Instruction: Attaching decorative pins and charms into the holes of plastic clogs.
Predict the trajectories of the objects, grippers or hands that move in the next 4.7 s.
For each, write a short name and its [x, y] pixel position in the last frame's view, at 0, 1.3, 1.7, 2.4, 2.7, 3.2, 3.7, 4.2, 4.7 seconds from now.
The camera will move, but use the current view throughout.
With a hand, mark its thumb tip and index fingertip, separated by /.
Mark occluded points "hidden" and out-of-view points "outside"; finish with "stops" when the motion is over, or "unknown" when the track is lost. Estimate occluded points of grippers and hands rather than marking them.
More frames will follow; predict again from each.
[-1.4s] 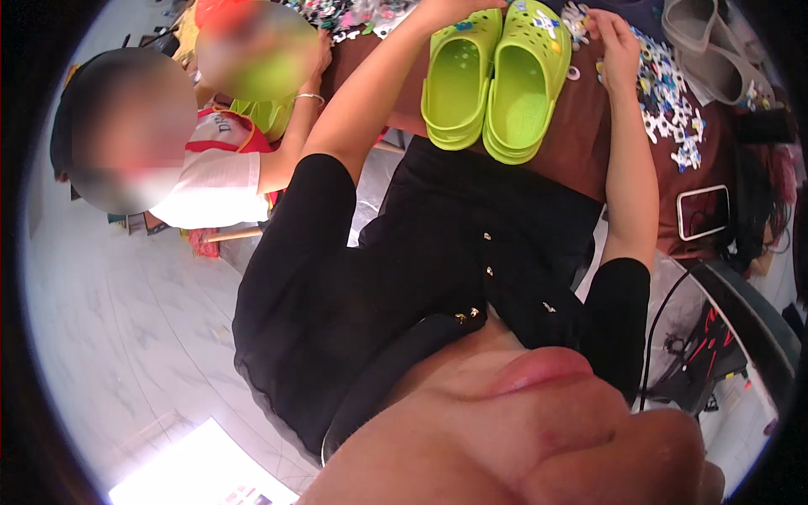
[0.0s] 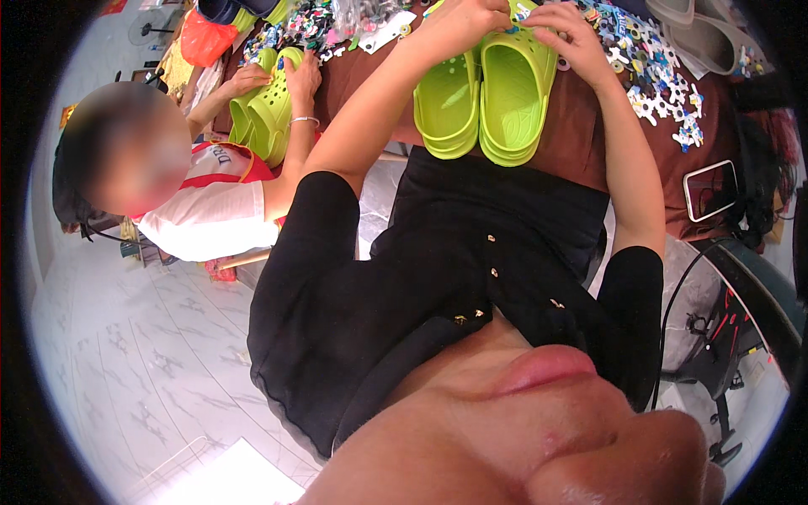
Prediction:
left hand: [505, 32]/[504, 26] [463, 32]/[462, 5] outside outside outside stops
right hand: [541, 34]/[538, 25] [563, 26]/[552, 11] [643, 8]/outside [670, 23]/[672, 16] [682, 32]/[685, 27] [664, 23]/[669, 20] [616, 22]/[622, 19] [609, 29]/[608, 17] [575, 13]/[579, 4]

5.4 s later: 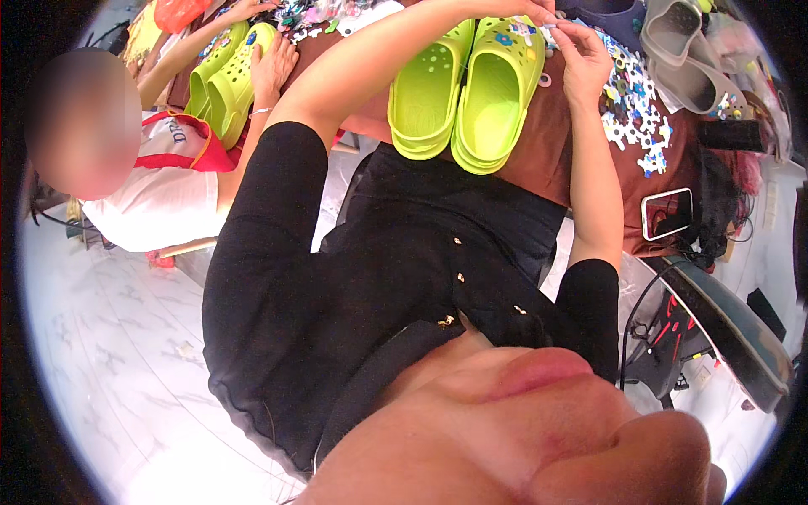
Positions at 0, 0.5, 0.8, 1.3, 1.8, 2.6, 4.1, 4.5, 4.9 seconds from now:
small blue and white charm: [552, 25] [493, 17] [490, 20] [487, 21] [491, 23] [487, 28] hidden hidden hidden
left hand: [553, 24]/[552, 19] [496, 14]/[492, 11] [491, 19]/[488, 16] [487, 19]/[486, 15] [491, 20]/[486, 13] [489, 23]/[478, 17] [462, 23]/[480, 17] [392, 43]/[399, 36] [379, 57]/[387, 52]
right hand: [555, 31]/[560, 25] [553, 24]/[556, 16] [556, 25]/[560, 17] [554, 26]/[556, 18] [535, 35]/[541, 29] [537, 35]/[542, 29] [564, 38]/[567, 36] [612, 50]/[618, 48] [588, 48]/[596, 43]

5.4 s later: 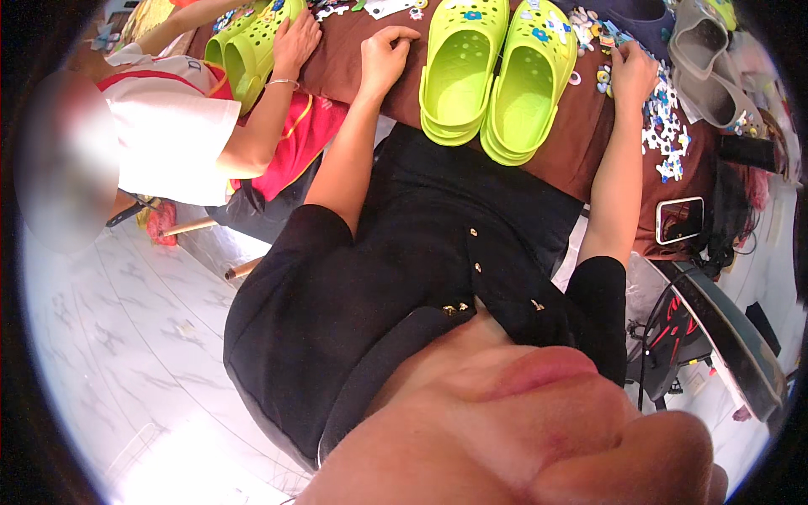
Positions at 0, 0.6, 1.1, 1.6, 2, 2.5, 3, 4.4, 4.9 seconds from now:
right hand: [613, 51]/[622, 50] [634, 49]/[636, 40] [618, 45]/[623, 43] [635, 51]/[638, 50] [611, 46]/[618, 46] [622, 47]/[623, 42] [654, 99]/[661, 97] [658, 107]/[655, 104] [639, 79]/[644, 72]

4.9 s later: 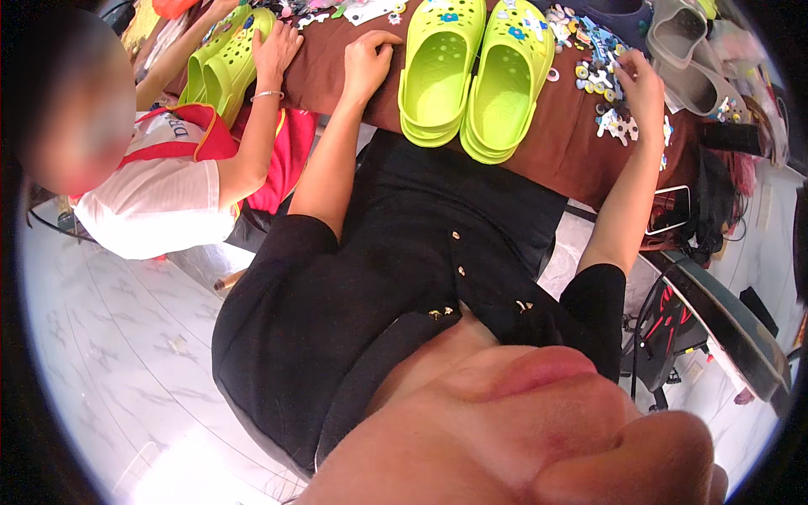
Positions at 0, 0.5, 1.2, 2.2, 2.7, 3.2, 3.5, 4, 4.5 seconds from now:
small round white charm: [616, 64] [542, 37] [535, 57] [531, 55] [533, 56] [532, 59] [529, 61] [525, 62] [536, 59]
right hand: [619, 72]/[623, 64] [547, 40]/[545, 32] [537, 57]/[539, 51] [536, 61]/[533, 54] [539, 60]/[536, 54] [541, 62]/[538, 57] [543, 66]/[535, 57] [545, 74]/[532, 66] [612, 40]/[611, 30]

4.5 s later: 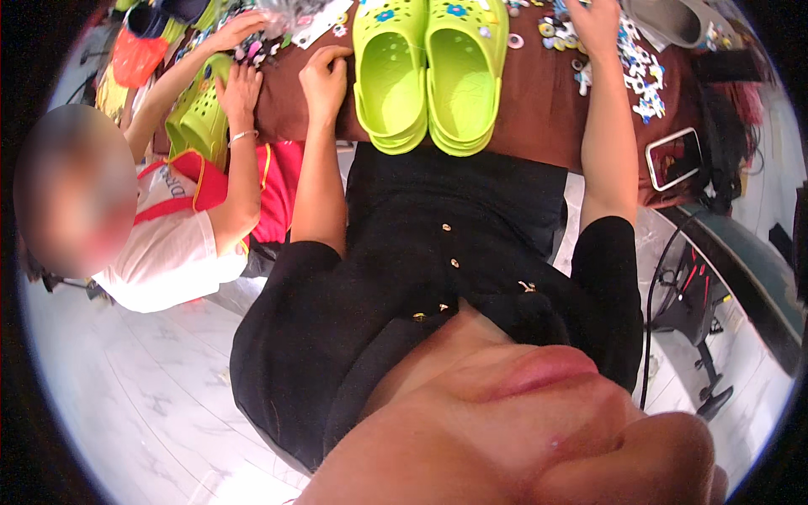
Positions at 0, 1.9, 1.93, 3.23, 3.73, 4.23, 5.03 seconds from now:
left hand: [339, 58]/[346, 50] [589, 34]/[589, 28] [586, 34]/[586, 27] outside [361, 22]/[366, 18] [383, 23]/[382, 18] [375, 32]/[372, 29]
right hand: outside [478, 3]/outside [479, 7]/outside [498, 7]/outside [531, 0]/outside stops

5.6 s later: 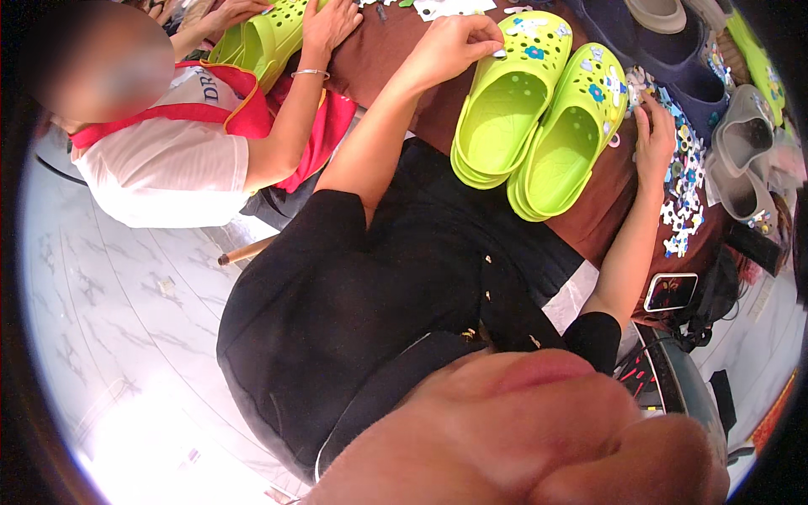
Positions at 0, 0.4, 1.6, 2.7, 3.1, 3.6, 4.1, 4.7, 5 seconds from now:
left hand: [500, 43]/[499, 39] [494, 43]/[496, 40] [506, 78]/[507, 47] [494, 67]/[493, 38] [460, 30]/[460, 22] [470, 43]/[478, 32] stops
right hand: [639, 109]/[645, 95] [636, 109]/[643, 96] [633, 109]/[639, 96] [627, 103]/[633, 90] [644, 107]/[651, 98] [687, 144]/[691, 136] [683, 140]/[687, 134] [683, 132]/[688, 124] [692, 139]/[698, 134]

